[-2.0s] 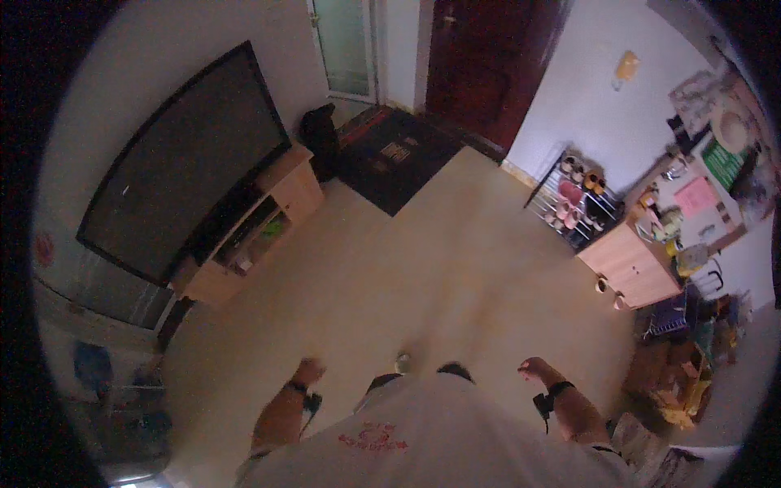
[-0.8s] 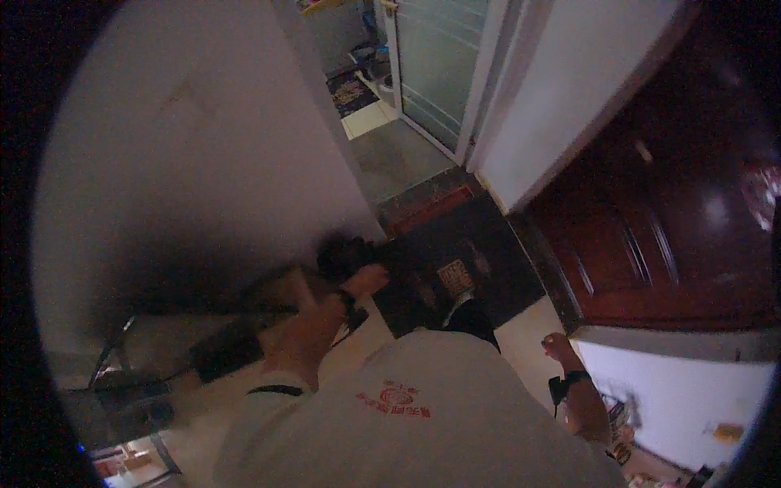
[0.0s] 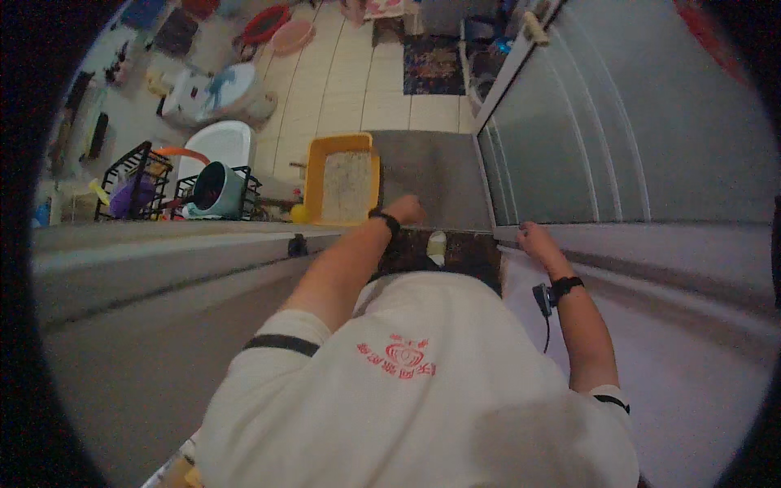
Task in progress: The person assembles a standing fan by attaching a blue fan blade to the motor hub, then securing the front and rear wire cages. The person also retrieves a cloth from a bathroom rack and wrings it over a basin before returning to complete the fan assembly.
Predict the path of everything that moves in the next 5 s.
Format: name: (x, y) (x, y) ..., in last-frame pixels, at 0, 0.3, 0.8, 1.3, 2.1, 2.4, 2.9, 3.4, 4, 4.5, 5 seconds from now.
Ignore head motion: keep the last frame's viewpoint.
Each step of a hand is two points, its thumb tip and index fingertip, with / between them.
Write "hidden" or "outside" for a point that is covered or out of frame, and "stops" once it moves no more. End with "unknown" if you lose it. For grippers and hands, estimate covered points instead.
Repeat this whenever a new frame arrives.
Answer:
blue fan blade: (221, 84) (221, 84) (221, 84) (221, 84) (221, 84) (221, 84) (223, 57) (232, 54) (320, 55) (431, 65) (526, 203)
small white blade cap nut: hidden hidden hidden hidden hidden (239, 66) (246, 62) (298, 39) (404, 16) (459, 58) (522, 124)
left hand: (420, 221)/(416, 216) (410, 163)/(409, 159) (356, 150)/(352, 152) (315, 79)/(315, 81) (266, 75)/(263, 79) (241, 72)/(239, 70) (250, 61)/(246, 66) (325, 42)/(336, 53) (397, 14)/(410, 22) (449, 32)/(463, 42) (512, 117)/(521, 126)
right hand: (517, 234)/(522, 228) (499, 167)/(502, 164) (458, 87)/(457, 86) (430, 26)/(435, 26) (286, 15)/(287, 16) (256, 51)/(254, 53) (237, 43)/(239, 45) (239, 34)/(241, 35) (301, 34)/(305, 38) (410, 45)/(407, 49) (507, 171)/(503, 174)

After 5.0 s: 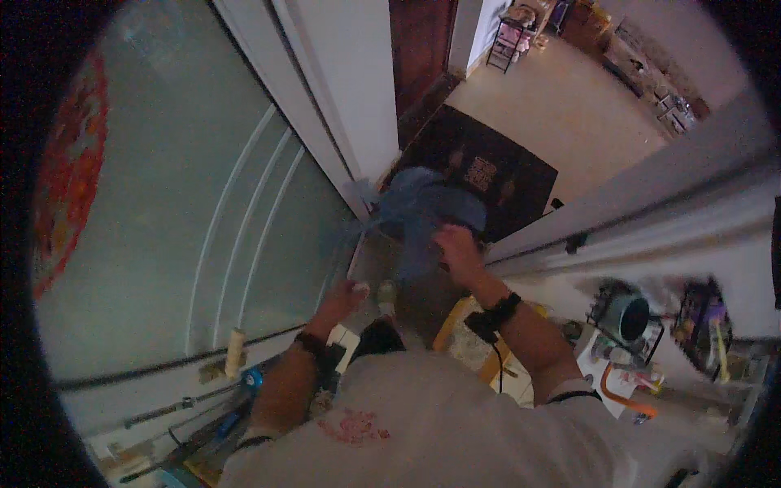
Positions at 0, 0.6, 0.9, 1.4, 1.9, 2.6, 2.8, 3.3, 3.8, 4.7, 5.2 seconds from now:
blue fan blade: (411, 205) (503, 57) (550, 41) (601, 77) (656, 118) (724, 167) (732, 179) (744, 191) (752, 201) (751, 212) (748, 200)
small white blade cap nut: (361, 288) (425, 109) (448, 66) (531, 50) (599, 65) (683, 122) (694, 135) (708, 151) (743, 182) hidden hidden
left hand: (369, 299)/(358, 288) (428, 109)/(424, 114) (450, 66)/(446, 72) (531, 49)/(531, 55) (603, 66)/(599, 70) (685, 126)/(681, 128) (696, 139)/(692, 140) (709, 154)/(707, 155) (744, 185)/(743, 187) (753, 205)/(753, 207) (752, 198)/(751, 199)
right hand: (434, 235)/(432, 237) (511, 84)/(506, 82) (555, 61)/(549, 58) (596, 84)/(595, 85) (652, 124)/(650, 121) (721, 166)/(719, 161) (729, 179)/(728, 173) (740, 189)/(740, 187) (751, 203)/(751, 199) (752, 215)/(751, 213) (753, 210)/(752, 208)

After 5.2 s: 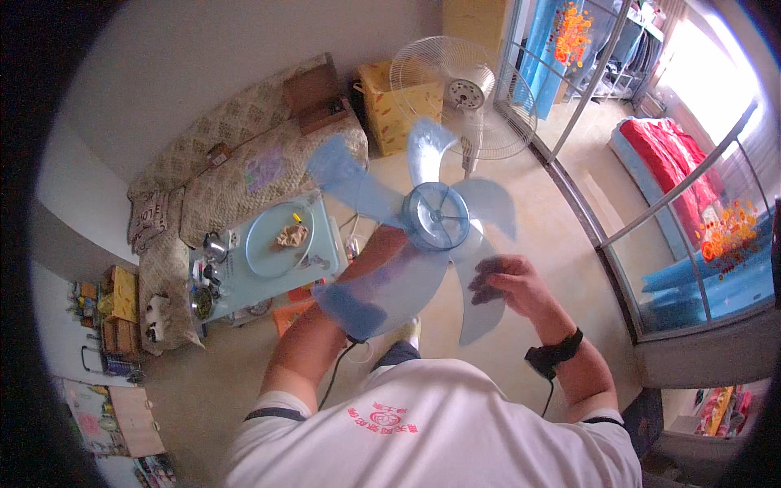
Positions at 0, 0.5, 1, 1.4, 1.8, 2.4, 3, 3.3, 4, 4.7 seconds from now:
blue fan blade: (436, 216) (444, 173) (437, 164) (421, 170) (415, 166) (408, 164) (408, 164) (405, 162) (402, 159) (409, 149)
small white blade cap nut: hidden hidden (433, 153) (424, 159) (424, 154) (417, 151) (409, 150) (408, 150) (407, 146) (417, 142)
left hand: (424, 226)/(434, 218) (382, 186)/(384, 190) (437, 141)/(438, 150) (430, 148)/(430, 153) (429, 145)/(428, 149) (425, 146)/(423, 149) (423, 150)/(418, 150) (422, 151)/(416, 149) (423, 146)/(414, 145) (434, 143)/(422, 139)
right hand: (490, 277)/(478, 269) (490, 194)/(484, 184) (484, 177)/(480, 162) (472, 185)/(468, 166) (468, 183)/(462, 164) (459, 185)/(456, 164) (529, 183)/(530, 174) (505, 116)/(491, 90) (499, 119)/(483, 86) (497, 117)/(478, 87)

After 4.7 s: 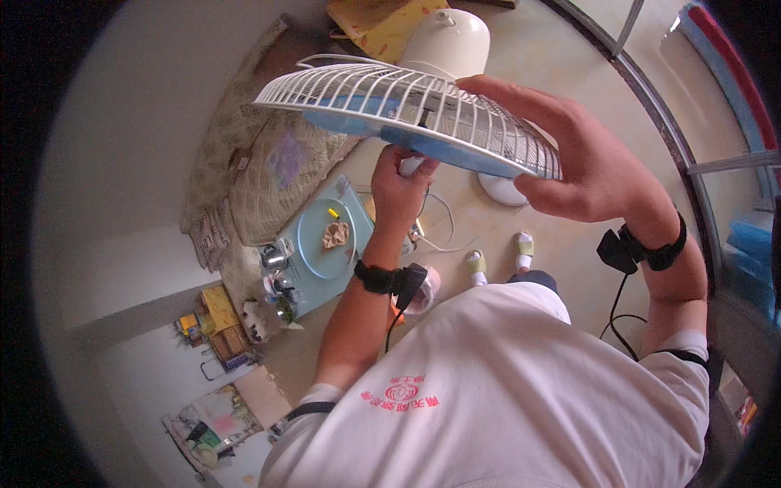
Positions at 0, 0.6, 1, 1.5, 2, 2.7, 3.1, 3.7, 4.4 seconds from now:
blue fan blade: (415, 138) (428, 113) (428, 113) (428, 113) (428, 113) (434, 114) (436, 117) stops
small white blade cap nut: (410, 166) (407, 153) (399, 141) (404, 146) (404, 146) (404, 148) (408, 148) (402, 151) (401, 150)
left hand: (438, 159)/(419, 152) (386, 142)/(408, 143) (377, 132)/(400, 131) (381, 141)/(409, 136) (389, 137)/(403, 141) (393, 142)/(407, 150) (390, 143)/(424, 154) (387, 148)/(407, 153) (391, 150)/(409, 162)
right hand: (534, 182)/(472, 86) (491, 156)/(464, 59) (469, 155)/(444, 65) (460, 198)/(439, 198) (440, 173)/(417, 145) (450, 153)/(451, 145) (452, 154)/(449, 146) (451, 158)/(448, 149) (451, 160)/(444, 148)

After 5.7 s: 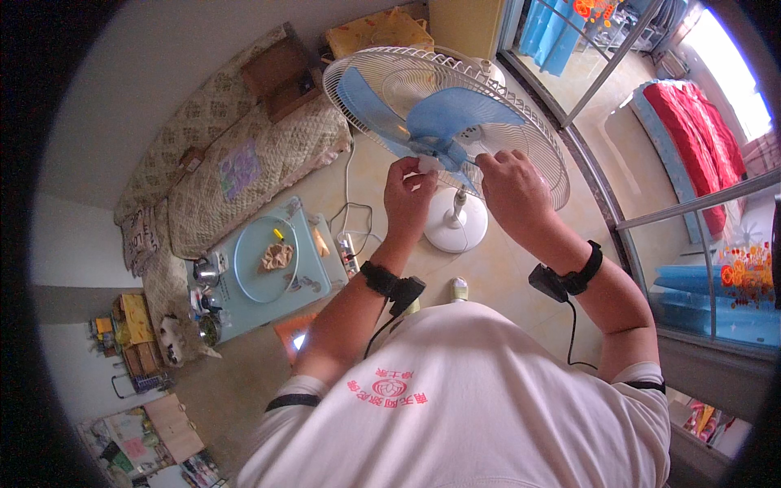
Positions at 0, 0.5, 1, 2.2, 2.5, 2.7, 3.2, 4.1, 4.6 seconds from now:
left hand: (437, 173)/(421, 162) (431, 174)/(418, 170) (443, 184)/(439, 176) (419, 164)/(436, 180) (409, 164)/(424, 175) (414, 167)/(416, 174) (411, 160)/(422, 177) (417, 162)/(433, 177) (417, 159)/(422, 172)

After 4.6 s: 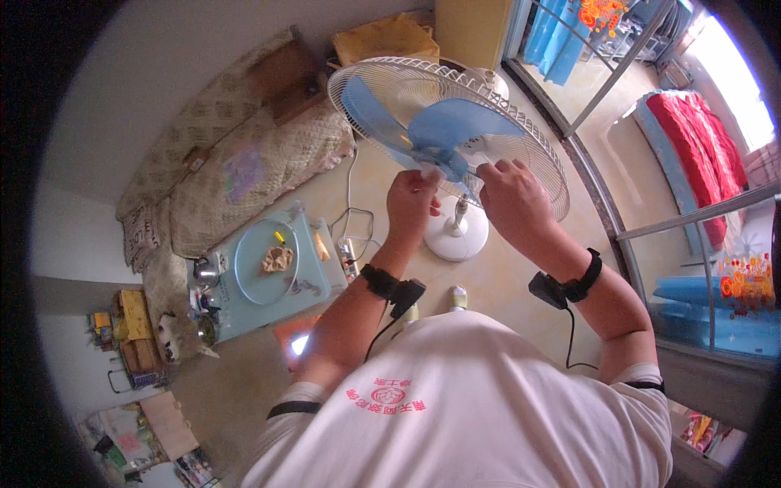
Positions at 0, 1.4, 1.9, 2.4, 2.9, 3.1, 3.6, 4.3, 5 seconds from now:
left hand: (428, 166)/(432, 179) (425, 170)/(438, 184) (421, 168)/(436, 184) (436, 169)/(437, 186) (429, 168)/(439, 187) (424, 166)/(442, 182) (427, 168)/(443, 186) (444, 174)/(432, 182) (451, 172)/(436, 172)

